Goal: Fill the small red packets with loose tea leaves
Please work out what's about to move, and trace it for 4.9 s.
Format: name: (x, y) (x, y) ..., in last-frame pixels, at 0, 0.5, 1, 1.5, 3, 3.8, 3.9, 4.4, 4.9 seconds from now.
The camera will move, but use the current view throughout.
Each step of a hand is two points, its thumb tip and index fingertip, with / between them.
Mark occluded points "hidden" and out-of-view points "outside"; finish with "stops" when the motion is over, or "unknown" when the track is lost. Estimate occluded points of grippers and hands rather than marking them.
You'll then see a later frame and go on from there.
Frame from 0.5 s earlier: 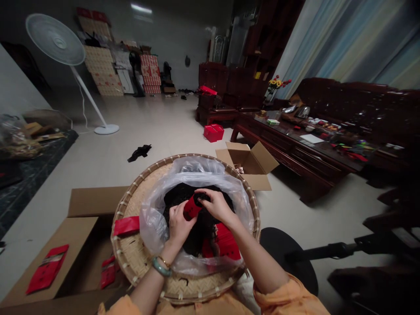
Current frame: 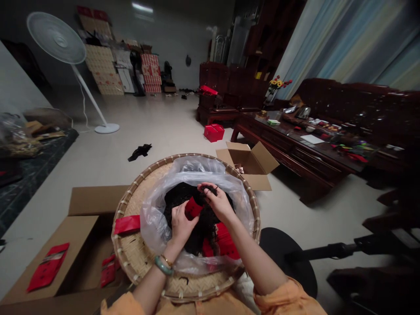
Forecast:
small red tea packet: (193, 208) (193, 208) (188, 211) (192, 209) (189, 219) (195, 216) (195, 214) (199, 218) (200, 226)
left hand: (196, 213)/(190, 202) (196, 212)/(189, 201) (194, 210)/(184, 201) (199, 210)/(188, 200) (182, 213)/(196, 213) (189, 208)/(199, 213) (189, 207)/(199, 212) (192, 205)/(205, 211) (200, 209)/(200, 209)
right hand: (205, 190)/(204, 185) (206, 190)/(204, 184) (197, 211)/(194, 202) (197, 210)/(194, 191) (206, 201)/(202, 198) (195, 215)/(201, 207) (195, 215)/(200, 204) (202, 203)/(204, 202) (202, 209)/(204, 210)

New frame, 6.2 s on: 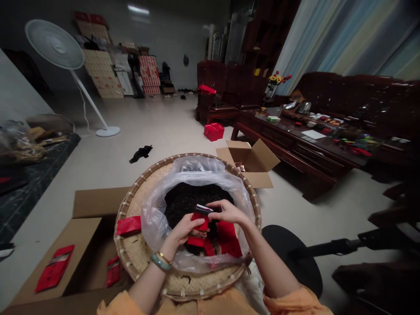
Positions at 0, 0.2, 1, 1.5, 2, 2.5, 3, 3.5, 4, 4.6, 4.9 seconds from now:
black handheld heat sealer: (209, 210) (207, 210) (205, 207) (206, 207) (209, 206) (210, 205) (211, 206) (214, 201) (236, 213) stops
left hand: (206, 220)/(208, 217) (207, 222)/(208, 221) (195, 209)/(207, 217) (194, 209)/(206, 216) (196, 208)/(208, 215) (196, 209)/(207, 215) (196, 208)/(208, 215) (196, 207)/(207, 214) (197, 207)/(202, 207) (198, 205)/(199, 210) (194, 206)/(206, 212)
right hand: (209, 216)/(204, 208) (206, 215)/(202, 210) (206, 211)/(202, 207) (206, 211)/(202, 205) (209, 210)/(205, 204) (207, 211)/(203, 204) (208, 210)/(204, 204) (214, 206)/(211, 198) (211, 204)/(210, 206) (205, 207)/(206, 212) (214, 204)/(214, 200)

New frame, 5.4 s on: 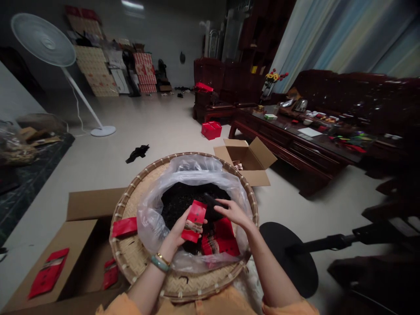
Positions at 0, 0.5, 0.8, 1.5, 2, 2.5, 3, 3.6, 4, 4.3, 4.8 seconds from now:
small red tea packet: (194, 221) (195, 226) (194, 226) (194, 226) (194, 226) (193, 220) (190, 216) (198, 225) (197, 228) (200, 226) (174, 241)
black handheld heat sealer: (214, 203) (206, 207) (205, 207) (204, 207) (205, 207) (216, 199) (217, 200) (212, 201) (210, 202) (213, 200) (227, 204)
left hand: (192, 206)/(205, 214) (193, 207)/(206, 216) (193, 208)/(206, 216) (193, 207)/(206, 218) (193, 208)/(205, 218) (190, 207)/(202, 213) (184, 201)/(197, 206) (199, 212)/(200, 211) (199, 212)/(200, 214) (195, 209)/(208, 215) unknown
right hand: (215, 208)/(213, 202) (206, 213)/(205, 207) (206, 213)/(204, 208) (206, 213)/(203, 208) (205, 213)/(203, 211) (216, 202)/(214, 198) (215, 205)/(214, 198) (206, 215)/(208, 209) (205, 217)/(205, 209) (206, 211)/(209, 206) (219, 202)/(222, 200)

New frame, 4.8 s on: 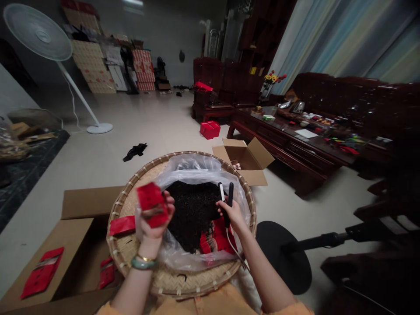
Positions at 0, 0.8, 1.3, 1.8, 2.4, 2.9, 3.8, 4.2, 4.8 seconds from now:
small red tea packet: (172, 239) (103, 278) stops
small red tea packet: hidden hidden hidden (222, 232) (220, 234) (202, 219) (197, 221) (195, 220) (199, 226)
black handheld heat sealer: (226, 202) (228, 203) (231, 210) (236, 216) stops
right hand: (219, 201)/(221, 199) (222, 204)/(223, 203) (230, 214)/(233, 203) unknown

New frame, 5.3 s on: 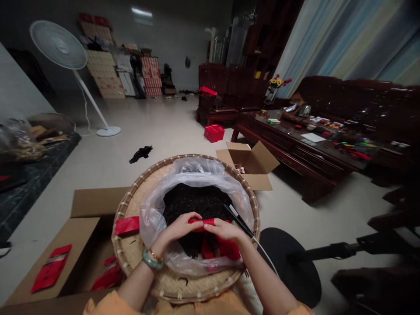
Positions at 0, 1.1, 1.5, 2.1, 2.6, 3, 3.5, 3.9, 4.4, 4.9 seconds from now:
small red tea packet: (201, 224) (188, 225) (182, 225) (194, 211) (194, 208) (194, 208) (195, 209) (196, 208) (194, 219) (198, 209)
right hand: (204, 226)/(197, 232) (196, 211)/(199, 195) (201, 212)/(199, 198) (207, 193)/(209, 188) (201, 201)/(199, 190) (210, 193)/(202, 191) (204, 202)/(200, 199) (202, 198)/(201, 199) (201, 202)/(199, 204) (207, 195)/(208, 199)

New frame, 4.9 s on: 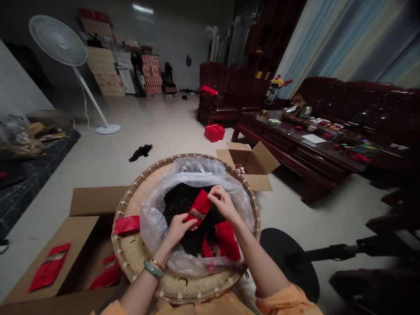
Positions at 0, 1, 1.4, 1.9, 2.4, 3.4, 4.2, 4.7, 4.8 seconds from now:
small red tea packet: (199, 209) (194, 215) (196, 212) (200, 212) (199, 215) (196, 217) (196, 223) (195, 228) (195, 227)
black handheld heat sealer: (239, 220) (239, 220) (239, 220) (239, 220) (239, 220) (232, 213) (215, 209) (205, 209) (204, 208)
left hand: (197, 220)/(197, 221) (197, 221)/(197, 218) (199, 221)/(199, 219) (203, 225)/(202, 222) (199, 204)/(199, 200) (201, 212)/(202, 208) (203, 218)/(205, 215) (203, 216)/(204, 217) (201, 213)/(204, 215)
right hand: (209, 195)/(209, 200) (201, 215)/(199, 210) (200, 210)/(206, 208) (203, 199)/(208, 205) (201, 207)/(201, 200) (232, 218)/(234, 207) (214, 218)/(210, 204) (205, 213)/(201, 210) (205, 212)/(201, 210)

